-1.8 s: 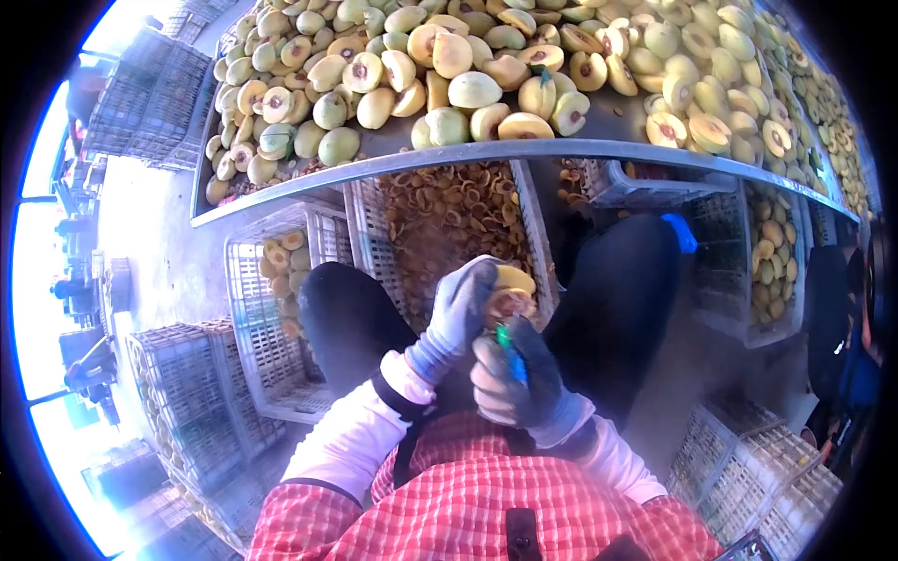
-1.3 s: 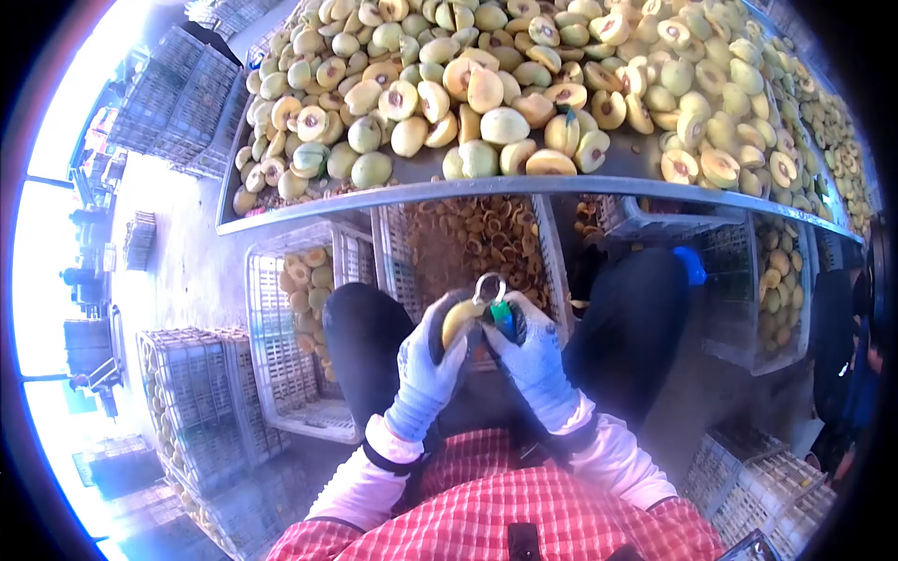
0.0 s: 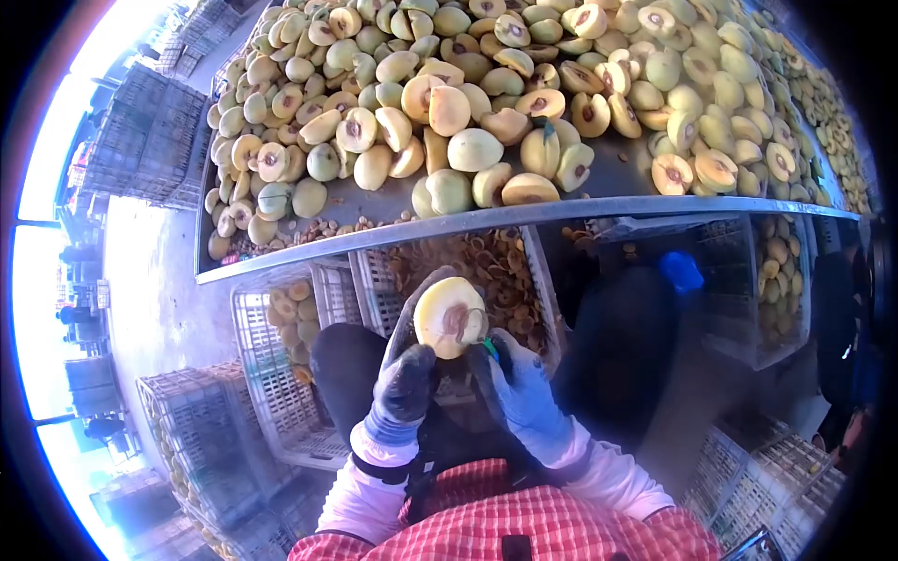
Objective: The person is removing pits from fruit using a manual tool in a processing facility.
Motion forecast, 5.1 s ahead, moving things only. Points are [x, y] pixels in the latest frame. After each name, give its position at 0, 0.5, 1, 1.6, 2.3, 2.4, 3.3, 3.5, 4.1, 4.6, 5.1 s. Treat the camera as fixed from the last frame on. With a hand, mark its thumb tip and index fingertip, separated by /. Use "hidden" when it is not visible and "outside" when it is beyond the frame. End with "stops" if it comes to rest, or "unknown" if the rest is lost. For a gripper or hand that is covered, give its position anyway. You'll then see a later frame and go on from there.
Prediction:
pitting tool with green-blue handle: [487, 345] [480, 369] [479, 372] [482, 411] [457, 369] [472, 352] [525, 346] [502, 377] [504, 378] [509, 377] [515, 406]
greenish peach half: [450, 317] [454, 343] [471, 343] [481, 359] hidden hidden hidden hidden hidden hidden hidden
greenish peach half: [449, 191] [449, 191] [449, 191] [449, 191] [449, 183] [450, 182] [482, 359] [483, 356] [501, 359] [513, 361] [505, 362]
left hand: [429, 341]/[444, 280] [449, 336]/[454, 308] [477, 336]/[480, 319] [465, 349]/[487, 341] [470, 191]/[429, 172] [463, 200]/[431, 169] [452, 339]/[476, 326] [455, 344]/[467, 328] [474, 354]/[479, 331] [503, 356]/[503, 335] [511, 352]/[524, 337]
right hand: [480, 354]/[482, 347] [465, 383]/[468, 375] [486, 383]/[472, 420] [493, 383]/[489, 434] [470, 371]/[445, 389] [485, 351]/[461, 369] [497, 366]/[502, 345] [493, 391]/[503, 376] [501, 399]/[496, 389] [511, 393]/[495, 396] [525, 383]/[520, 428]

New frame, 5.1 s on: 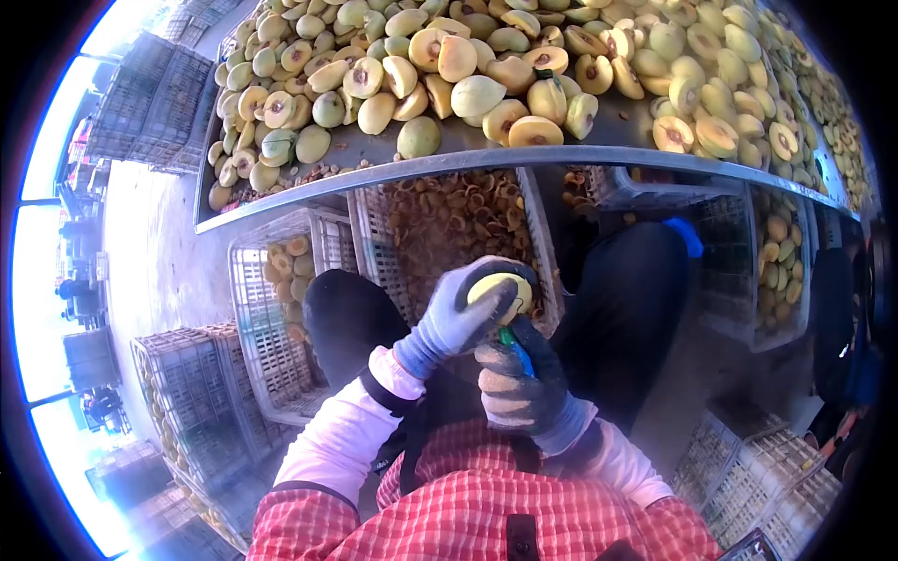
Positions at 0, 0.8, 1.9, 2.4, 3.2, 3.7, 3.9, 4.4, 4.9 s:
pitting tool with green-blue handle: [509, 341] [493, 311] [473, 297] [516, 286] [502, 337] [480, 322] [461, 304] [501, 275] [487, 274]
yellow peach half: [376, 114] [376, 114] [457, 272] [465, 293] [496, 287] [270, 262] hidden hidden hidden
small peach half: [328, 109] [328, 109] [328, 109] [328, 109] [328, 109] [328, 109] [328, 109] [331, 151] hidden
left hand: [506, 281]/[520, 271] [275, 279]/[264, 279] [439, 262]/[456, 244] [458, 274]/[466, 263] [494, 271]/[498, 256] [268, 257]/[258, 255] [300, 164]/[284, 161] [331, 147]/[311, 129] [435, 128]/[404, 120]
right hand: [521, 318]/[514, 363] [496, 313]/[480, 338] [469, 313]/[472, 314] [492, 307]/[503, 291] [514, 317]/[491, 364] [492, 310]/[476, 350] [474, 301]/[460, 341] [504, 280]/[485, 306] [490, 281]/[474, 304]

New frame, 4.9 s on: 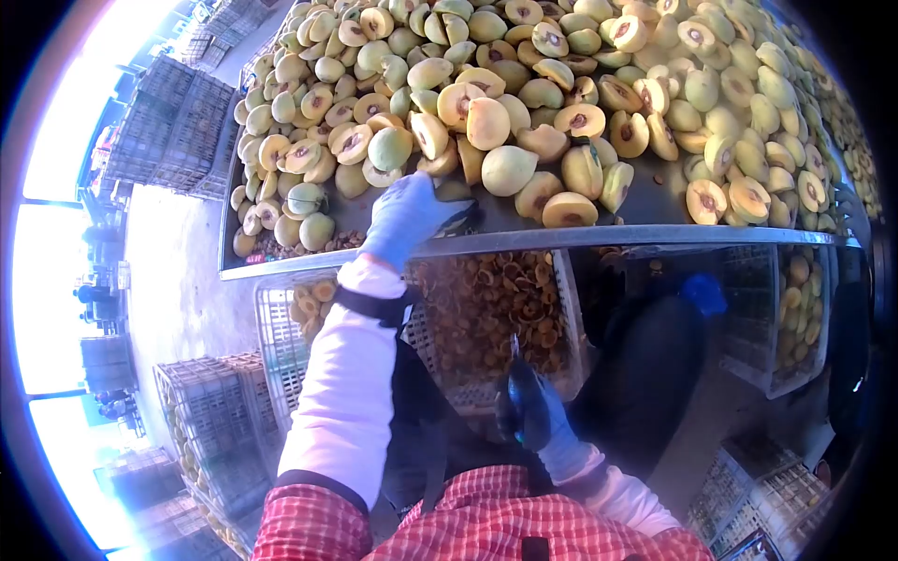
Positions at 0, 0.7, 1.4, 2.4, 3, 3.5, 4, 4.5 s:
pitting tool with green-blue handle: [516, 358] [510, 389] [530, 385] [519, 413] [520, 401] [527, 440] [508, 379] [521, 375]
greenish peach half: [452, 194] [502, 359] [519, 370] [502, 400] [505, 383] [523, 389] hidden hidden
orange-yellow peach half: [570, 210] [570, 210] [570, 210] [570, 210] [570, 210] [570, 210] [570, 210] [594, 186]
left hand: [465, 201]/[433, 188] [479, 355]/[484, 322] [511, 366]/[515, 337] [490, 387]/[502, 362] [509, 379]/[514, 358] [502, 369]/[525, 371] [389, 287]/[344, 253] [568, 209]/[564, 165]
right hand: [519, 367]/[502, 386] [500, 404]/[500, 389] [523, 409]/[521, 394] [505, 424]/[508, 412] [518, 424]/[500, 437] [540, 415]/[528, 465] [519, 380]/[499, 409] [527, 365]/[507, 390]

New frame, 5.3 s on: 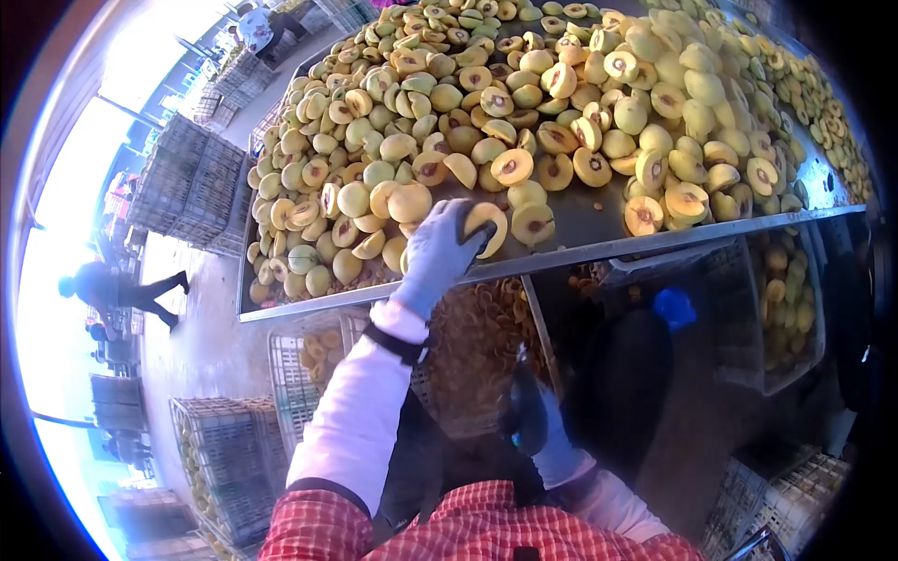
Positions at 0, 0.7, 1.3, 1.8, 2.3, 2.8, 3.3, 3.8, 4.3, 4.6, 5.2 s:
pitting tool with green-blue handle: [522, 365] hidden hidden [471, 379] [468, 408] [463, 427] [461, 417] [460, 383] [459, 378] [460, 384] [474, 387]
orange-yellow peach half: [485, 229] [463, 377] [439, 392] [423, 386] [446, 385] [461, 395] [315, 369] hidden hidden hidden hidden
yellow peach half: hidden [414, 263] [414, 263] [414, 263] [414, 263] [414, 263] [414, 263] [435, 253] [441, 347] [435, 358] [448, 363]
left hand: [488, 234]/[473, 209] [447, 373]/[452, 350] [444, 395]/[442, 370] [414, 375]/[424, 363] [437, 374]/[447, 363] [444, 382]/[468, 377] [321, 378]/[300, 370] [438, 253]/[423, 234] [429, 344]/[429, 322] [420, 352]/[423, 335] [435, 362]/[437, 341]
right hand: [521, 374]/[504, 389] [484, 408]/[482, 399] [499, 380]/[491, 364] [470, 420]/[470, 395] [456, 418]/[459, 411] [471, 411]/[462, 443] [472, 407]/[453, 437] [463, 391]/[454, 399] [451, 387]/[457, 378] [449, 396]/[454, 386] [465, 400]/[465, 383]

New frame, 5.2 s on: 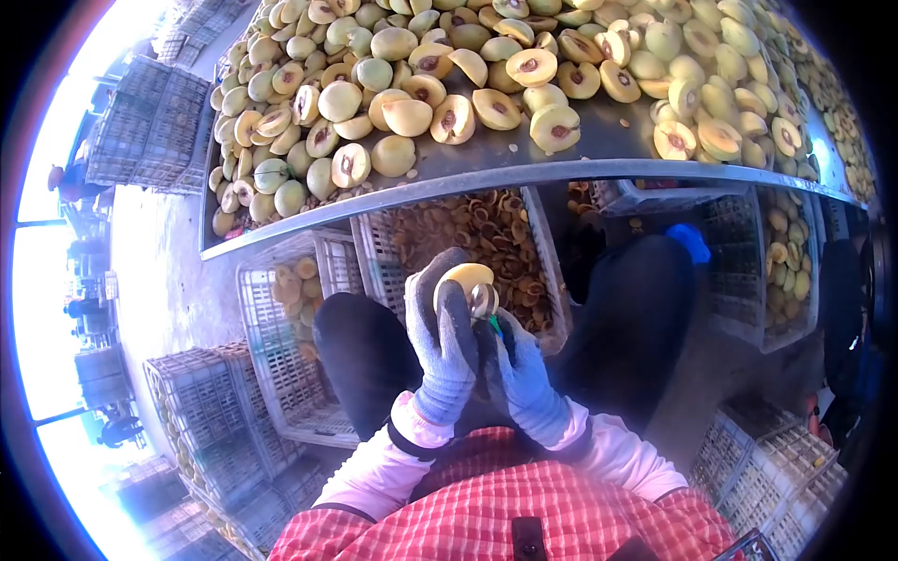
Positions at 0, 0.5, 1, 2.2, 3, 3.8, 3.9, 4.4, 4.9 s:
pitting tool with green-blue handle: [492, 320] [503, 321] [501, 322] [501, 339] [471, 352] [467, 311] [474, 276] [466, 328] [483, 355]
yellow peach half: [467, 289] [481, 292] [480, 293] [495, 298] [289, 309] hidden hidden hidden hidden
pale yellow peach half: [351, 165] [351, 165] [351, 165] [351, 165] [351, 165] [412, 238] [413, 259] [436, 300] [467, 310]
left hand: [453, 287]/[451, 260] [473, 287]/[474, 263] [477, 296]/[465, 265] [497, 279]/[506, 261] [294, 302]/[276, 296] [429, 232]/[395, 189] [417, 247]/[410, 228] [418, 296]/[423, 270] [460, 293]/[470, 280]
right hand: [483, 336]/[480, 314] [494, 342]/[488, 325] [484, 354]/[479, 323] [500, 330]/[498, 346] [484, 341]/[467, 380] [475, 309]/[446, 336] [476, 300]/[456, 311] [453, 342]/[456, 329] [490, 335]/[480, 382]

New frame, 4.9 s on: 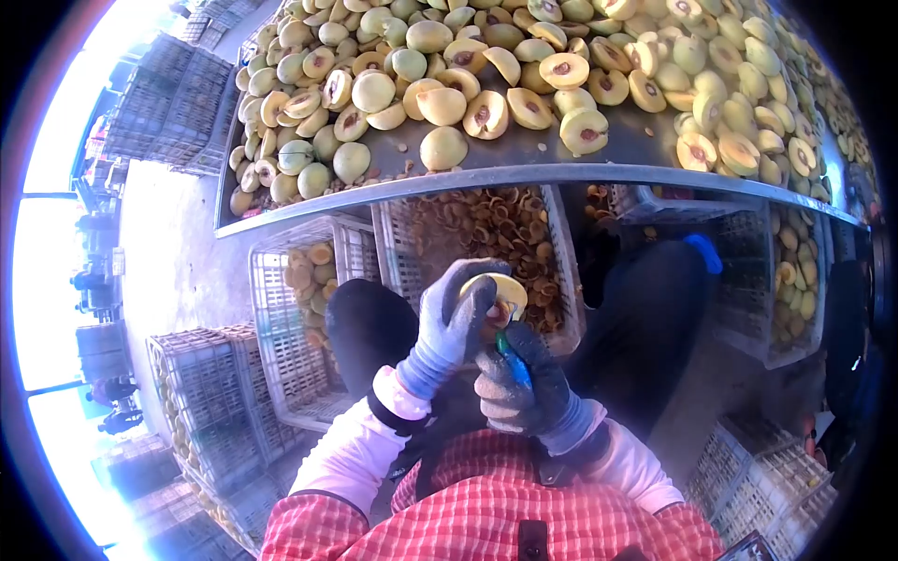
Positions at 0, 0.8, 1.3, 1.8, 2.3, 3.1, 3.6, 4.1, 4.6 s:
pitting tool with green-blue handle: [507, 345] [463, 338] [485, 296] [503, 309] [524, 294] [513, 316] [520, 327] [520, 331] [514, 311]
pale green peach half: [351, 161] [351, 161] [368, 139] [473, 287] [480, 319] [496, 292] [508, 303] [509, 311] [504, 290]
left hand: [490, 281]/[497, 271] [322, 265]/[299, 248] [379, 134]/[378, 135] [455, 283]/[481, 254] [501, 327]/[502, 279] [467, 273]/[491, 262] [500, 287]/[503, 284] [497, 308]/[504, 279] [501, 276]/[508, 262]
right hand: [514, 326]/[503, 371] [473, 332]/[448, 355] [494, 305]/[477, 314] [494, 320]/[499, 312] [504, 314]/[511, 281] [505, 332]/[517, 316] [509, 340]/[509, 324] [507, 342]/[505, 338] [506, 325]/[490, 343]

